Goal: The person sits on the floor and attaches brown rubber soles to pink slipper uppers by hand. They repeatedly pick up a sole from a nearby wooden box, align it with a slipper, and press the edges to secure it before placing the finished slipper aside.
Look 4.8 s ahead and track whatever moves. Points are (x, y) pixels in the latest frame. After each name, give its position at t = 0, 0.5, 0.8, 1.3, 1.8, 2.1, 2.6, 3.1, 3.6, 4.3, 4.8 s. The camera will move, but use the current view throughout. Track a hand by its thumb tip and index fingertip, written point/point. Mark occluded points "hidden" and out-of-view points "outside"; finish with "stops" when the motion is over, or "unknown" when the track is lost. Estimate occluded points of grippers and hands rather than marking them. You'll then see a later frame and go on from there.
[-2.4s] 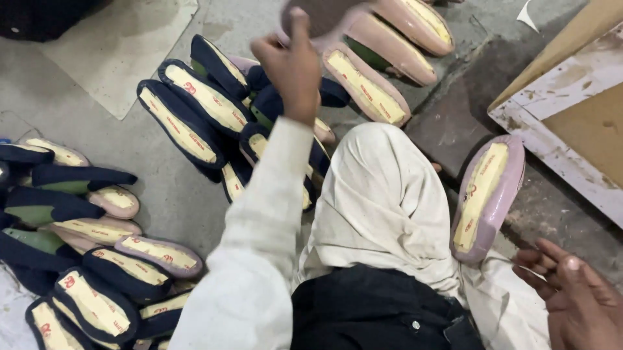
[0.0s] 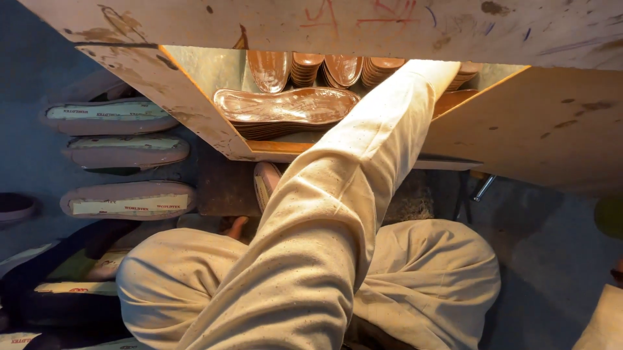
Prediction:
pink slipper upper: (267, 185) (267, 185) (267, 185) (267, 185) (286, 234) (186, 332) (119, 343) outside (101, 333) (92, 342) outside
brown rubber sole: hidden hidden (328, 142) (300, 245) (383, 308) (372, 317) (237, 308) outside outside outside outside
left hand: (449, 56)/(453, 65) (421, 62)/(435, 66) (332, 177)/(352, 145) outside/(325, 270) (293, 238)/(252, 219) outside/(137, 330) outside/(39, 314) outside/(27, 344) outside outside outside

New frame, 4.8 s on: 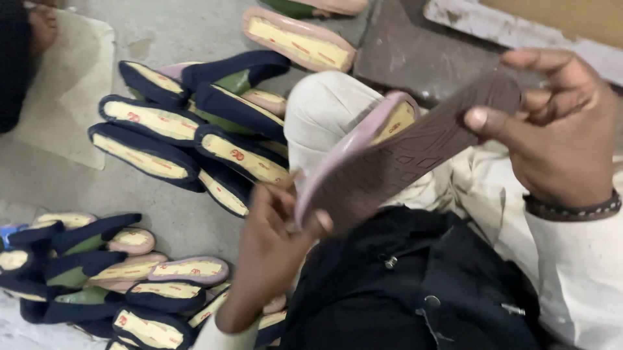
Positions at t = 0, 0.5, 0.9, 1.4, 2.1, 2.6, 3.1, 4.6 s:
pink slipper upper: (358, 144) (371, 160) (367, 161) (364, 158) (408, 133) (409, 138) (425, 161) (402, 152)
brown rubber sole: (409, 156) (398, 173) (387, 172) (380, 174) (394, 194) (399, 198) (395, 173) (382, 164)
left hand: (326, 218)/(293, 209) (371, 250)/(346, 183) (366, 247)/(343, 181) (362, 248)/(342, 182) (413, 161)/(416, 103) (407, 157)/(415, 115) (389, 77)/(419, 62) (428, 200)/(391, 150)
right hand: (470, 117)/(504, 65) (422, 138)/(439, 90) (407, 127)/(420, 90) (398, 118)/(398, 93) (426, 154)/(439, 160) (426, 165)/(430, 169) (429, 118)/(432, 59) (411, 227)/(428, 180)

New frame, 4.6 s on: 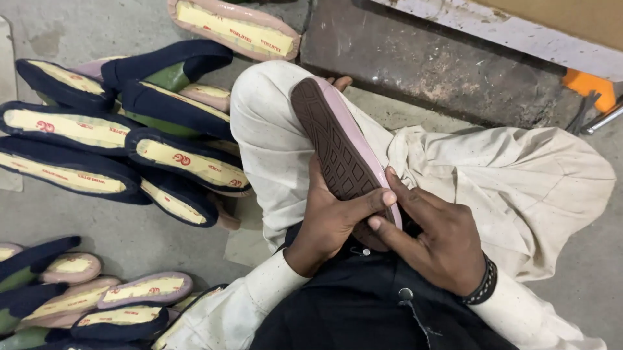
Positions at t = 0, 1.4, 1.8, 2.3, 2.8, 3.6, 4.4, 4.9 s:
pink slipper upper: (360, 146) (358, 155) (361, 149) (351, 140) (342, 130) (432, 122) (450, 109) (435, 113)
brown rubber sole: (341, 160) (342, 175) (348, 167) (344, 172) (354, 176) (411, 134) (437, 163) (422, 163)
left hand: (390, 194)/(349, 144) (315, 138)/(303, 107) (353, 169)/(325, 102) (348, 164)/(337, 119) (333, 126)/(346, 119) (388, 21)/(385, 69) (460, 123)/(453, 105) (472, 143)/(451, 107)
right hand: (377, 222)/(388, 173) (404, 210)/(403, 174) (387, 198)/(394, 186) (361, 163)/(371, 155) (354, 139)/(362, 133) (412, 172)/(431, 98) (492, 110)/(463, 81) (515, 98)/(450, 82)

